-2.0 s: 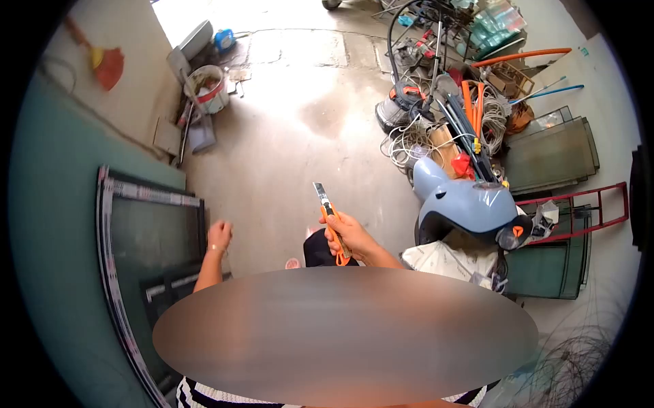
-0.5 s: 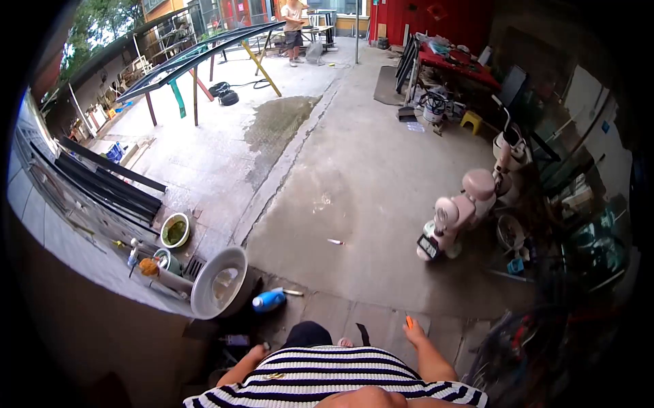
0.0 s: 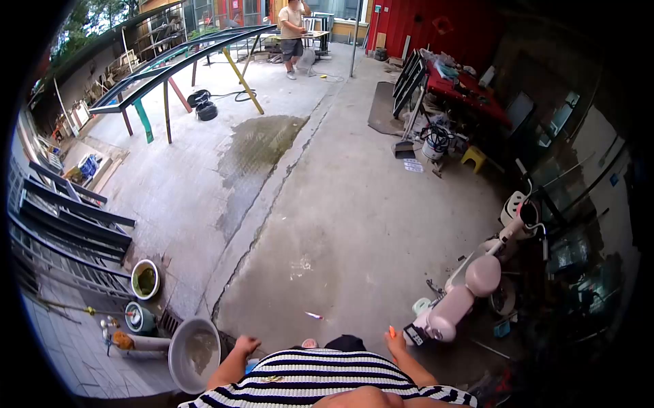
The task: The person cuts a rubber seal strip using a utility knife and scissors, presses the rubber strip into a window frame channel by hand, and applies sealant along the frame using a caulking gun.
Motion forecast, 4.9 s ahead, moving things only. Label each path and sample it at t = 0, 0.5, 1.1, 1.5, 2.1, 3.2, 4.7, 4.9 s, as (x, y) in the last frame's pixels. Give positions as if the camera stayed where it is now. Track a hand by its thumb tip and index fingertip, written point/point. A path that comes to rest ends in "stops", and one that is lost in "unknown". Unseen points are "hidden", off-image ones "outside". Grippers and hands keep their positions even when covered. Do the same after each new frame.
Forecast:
orange utility knife: (392, 331) (405, 238) (388, 149) (382, 118) (356, 81) (312, 51) (310, 42) (305, 41)
left hand: (262, 343)/(256, 341) (287, 221)/(284, 226) (300, 138)/(298, 141) (317, 97)/(317, 99) (299, 97)/(299, 100) (283, 67)/(282, 69) (294, 36)/(293, 38) (286, 38)/(286, 39)
right hand: (386, 333)/(393, 334) (398, 240)/(402, 246) (385, 149)/(387, 154) (380, 116)/(383, 123) (355, 80)/(358, 83) (311, 51)/(312, 52) (308, 43)/(309, 43) (303, 41)/(305, 42)

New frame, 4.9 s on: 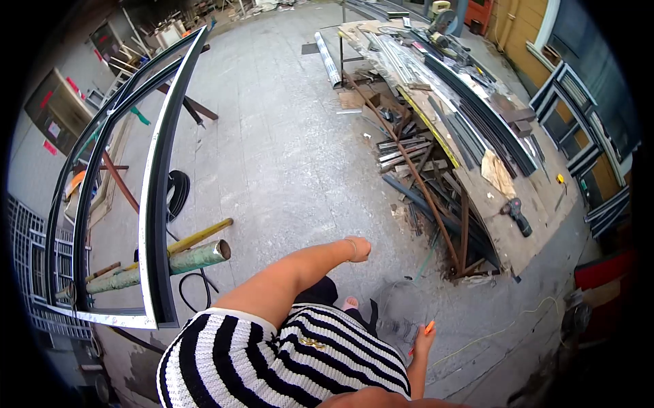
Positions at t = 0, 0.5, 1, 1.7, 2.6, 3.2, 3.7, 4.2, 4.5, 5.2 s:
orange utility knife: (429, 328) (420, 233) (385, 154) (347, 151) (221, 160) (175, 185) (152, 219) (126, 243) (115, 252) (111, 250)
left hand: (364, 259)/(362, 256) (309, 185)/(302, 189) (258, 244)/(260, 247) (257, 243)/(257, 244) (256, 245)/(259, 247) (245, 207)/(250, 209) (242, 213)/(245, 214) (203, 219)/(206, 222) (160, 225)/(162, 229) (141, 222)/(145, 231)
right hand: (422, 324)/(427, 326) (414, 233)/(417, 237) (380, 157)/(384, 161) (343, 154)/(347, 155) (222, 163)/(222, 162) (176, 185)/(176, 186) (153, 222)/(152, 223) (128, 244)/(128, 247) (118, 254)/(119, 255) (114, 248)/(115, 250)

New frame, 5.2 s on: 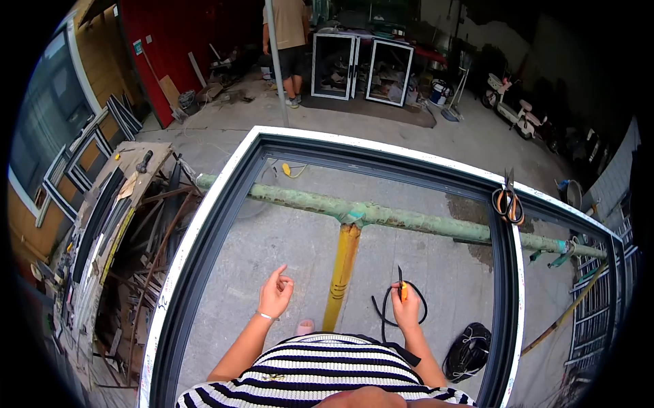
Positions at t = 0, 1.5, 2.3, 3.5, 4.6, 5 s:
orange utility knife: (404, 290) (396, 356) (380, 318) (418, 348) stops
black rubber seal strip: (385, 317) (385, 317) (384, 317) (403, 310) (407, 327) (406, 329)
left hand: (291, 285)/(285, 268) (338, 357)/(341, 355) (335, 370)/(338, 369) (404, 313)/(410, 316) (409, 333)/(416, 331) (408, 336)/(418, 332)
right hand: (394, 290)/(395, 288) (391, 357)/(394, 355) (377, 321)/(379, 320) (405, 346)/(403, 341) (406, 360)/(423, 347) (408, 361)/(426, 346)

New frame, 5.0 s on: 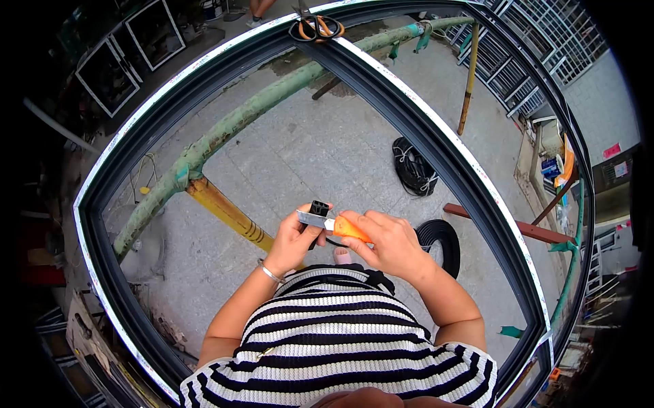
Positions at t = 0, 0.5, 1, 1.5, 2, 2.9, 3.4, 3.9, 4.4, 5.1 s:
orange utility knife: (342, 226) (345, 230) (348, 238) (352, 232) (351, 228) (350, 232) (353, 236) (354, 238) (347, 240) (339, 242)
black rubber seal strip: (317, 215) (321, 219) (321, 220) (330, 218) (325, 216) (322, 220) (322, 224) (320, 226) (312, 232) (310, 227)
left hand: (324, 221)/(330, 207) (327, 226)/(334, 219) (325, 226)/(334, 224) (331, 228)/(341, 218) (327, 225)/(337, 222) (328, 229)/(334, 224) (327, 232)/(330, 236) (325, 234)/(327, 236) (320, 237)/(320, 238) (319, 237)/(322, 235)
right hand: (347, 243)/(348, 215) (349, 244)/(349, 218) (354, 252)/(354, 225) (356, 248)/(357, 221) (355, 244)/(357, 217) (354, 246)/(356, 220) (356, 250)/(360, 224) (357, 253)/(361, 229) (350, 254)/(352, 230) (346, 256)/(348, 229)

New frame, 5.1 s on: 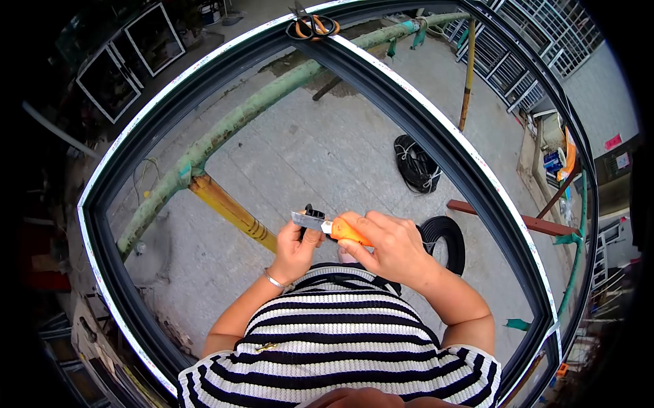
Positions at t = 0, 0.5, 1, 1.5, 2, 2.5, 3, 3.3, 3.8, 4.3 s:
orange utility knife: (339, 230) (340, 226) (337, 224) (338, 222) (330, 223) (334, 222) (332, 218) (332, 218) (356, 198) (306, 216)
black rubber seal strip: (311, 217) (308, 220) (305, 220) (301, 220) (299, 219) (298, 220) (304, 225) (302, 223) (288, 212) (280, 216)
left hand: (320, 226)/(323, 225) (316, 223)/(318, 225) (314, 225)/(314, 225) (309, 224)/(310, 223) (309, 225)/(310, 227) (306, 226)/(307, 230) (315, 228)/(313, 230) (312, 225)/(311, 224) (294, 214)/(301, 212) (289, 218)/(294, 215)
right hand: (347, 244)/(348, 217) (346, 239)/(347, 213) (341, 237)/(343, 212) (345, 232)/(346, 208) (338, 236)/(336, 211) (341, 234)/(341, 211) (338, 230)/(339, 207) (339, 231)/(341, 209) (358, 209)/(363, 197) (312, 230)/(314, 207)

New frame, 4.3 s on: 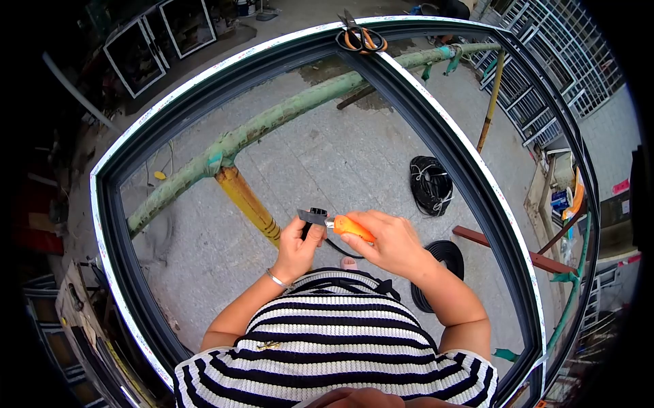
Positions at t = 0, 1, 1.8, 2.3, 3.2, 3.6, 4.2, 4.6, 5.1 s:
orange utility knife: (342, 224) (370, 202) (260, 163) (206, 163) (205, 166) (208, 165) (215, 162) (220, 160) (224, 157)
black rubber seal strip: (313, 220) (305, 218) (207, 192) (194, 184) (195, 183) (194, 182) (195, 183) (195, 183) (220, 184)
left hand: (323, 224)/(326, 221) (312, 223)/(315, 220) (200, 180)/(213, 180) (195, 178)/(205, 181) (195, 179)/(205, 182) (194, 179)/(204, 181) (194, 179)/(205, 179) (195, 179)/(205, 179) (228, 183)/(237, 185)
right hand: (347, 239)/(350, 217) (371, 212)/(376, 198) (263, 174)/(270, 155) (215, 166)/(209, 154) (217, 169)/(206, 157) (219, 168)/(210, 155) (227, 165)/(217, 153) (232, 164)/(224, 150) (218, 171)/(227, 167)

